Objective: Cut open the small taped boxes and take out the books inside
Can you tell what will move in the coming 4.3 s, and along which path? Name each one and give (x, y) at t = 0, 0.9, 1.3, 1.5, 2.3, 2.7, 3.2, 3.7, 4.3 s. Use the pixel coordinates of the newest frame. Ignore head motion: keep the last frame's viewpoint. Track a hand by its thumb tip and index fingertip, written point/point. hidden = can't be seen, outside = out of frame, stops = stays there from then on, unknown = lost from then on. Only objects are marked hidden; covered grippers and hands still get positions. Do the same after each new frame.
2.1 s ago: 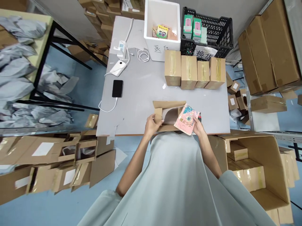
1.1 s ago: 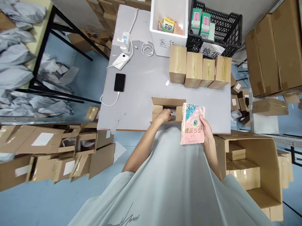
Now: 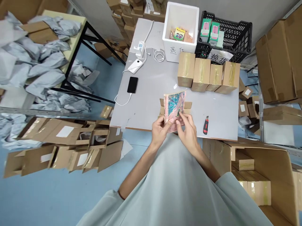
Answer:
pink illustrated book: (174, 109) (141, 118) (136, 115) (145, 107) (177, 110) (166, 105) (162, 102) (163, 110) (162, 100)
left hand: (174, 119)/(172, 120) (124, 119)/(137, 120) (117, 116)/(128, 119) (132, 114)/(139, 116) (165, 109)/(166, 111) (159, 108)/(157, 111) (159, 119)/(160, 112) (150, 111)/(151, 114) (156, 112)/(157, 112)
right hand: (177, 122)/(175, 112) (144, 121)/(149, 118) (145, 121)/(152, 120) (147, 118)/(157, 113) (184, 113)/(181, 112) (178, 109)/(182, 102) (161, 110)/(165, 112) (168, 113)/(170, 112) (151, 118)/(160, 108)

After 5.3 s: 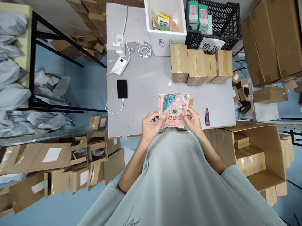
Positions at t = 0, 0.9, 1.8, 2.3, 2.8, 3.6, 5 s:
pink illustrated book: (174, 110) (176, 111) (175, 110) (171, 108) (187, 108) (178, 100) (164, 13)
left hand: (167, 116)/(162, 121) (163, 115)/(162, 113) (154, 105)/(158, 111) (162, 113)/(160, 110) (185, 123)/(187, 119) (168, 107)/(169, 105) (139, 58)/(138, 68)
right hand: (181, 112)/(180, 112) (185, 114)/(183, 109) (187, 104)/(181, 112) (180, 109)/(179, 106) unknown

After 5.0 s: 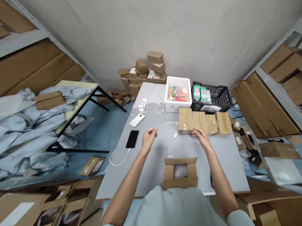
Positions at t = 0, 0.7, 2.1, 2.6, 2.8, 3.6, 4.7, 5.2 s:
opened small cardboard box: (180, 173) (181, 173) outside outside outside hidden outside outside
right hand: (194, 130)/(193, 128) (199, 175)/(197, 174) outside outside outside unknown

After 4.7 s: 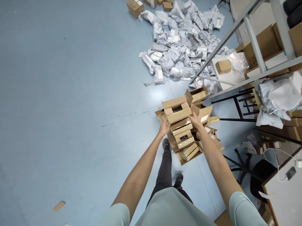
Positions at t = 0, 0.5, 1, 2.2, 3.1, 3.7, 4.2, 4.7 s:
right hand: (187, 115)/(188, 111) (200, 148)/(200, 149) outside/(241, 213) outside outside outside outside outside

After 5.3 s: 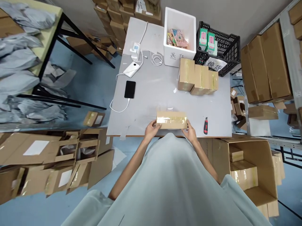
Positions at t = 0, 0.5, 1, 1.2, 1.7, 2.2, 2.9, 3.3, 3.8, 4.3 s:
small taped box with white label: (171, 120) (181, 113) (181, 112) (181, 110) (179, 111) (178, 112) (179, 109) (178, 111) stops
left hand: (161, 123)/(158, 120) (166, 115)/(166, 116) (168, 120)/(165, 119) (166, 119)/(164, 119) (162, 112)/(163, 112) (161, 122)/(162, 119) (161, 117)/(161, 113) (160, 121)/(160, 118) (161, 122)/(162, 119) (162, 116)/(162, 113)
right hand: (183, 129)/(188, 119) (189, 118)/(190, 116) (187, 122)/(187, 121) (187, 121)/(188, 120) (189, 117)/(189, 114) (187, 124)/(186, 121) (191, 118)/(189, 115) (190, 121)/(189, 119) (188, 123)/(187, 121) (190, 116)/(189, 113)

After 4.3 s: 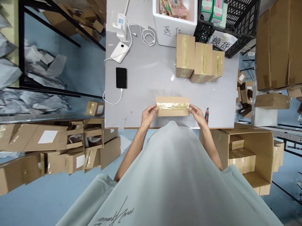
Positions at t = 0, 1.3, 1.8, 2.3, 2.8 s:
small taped box with white label: (173, 107) (187, 102) (177, 106) (178, 101) (176, 111)
left hand: (157, 109)/(157, 105) (175, 104)/(175, 103) (165, 107)/(165, 105) (164, 109)/(164, 105) unknown
right hand: (188, 108)/(187, 105) (195, 104)/(196, 100) (186, 107)/(187, 106) (187, 110)/(186, 105) (182, 119)/(184, 117)

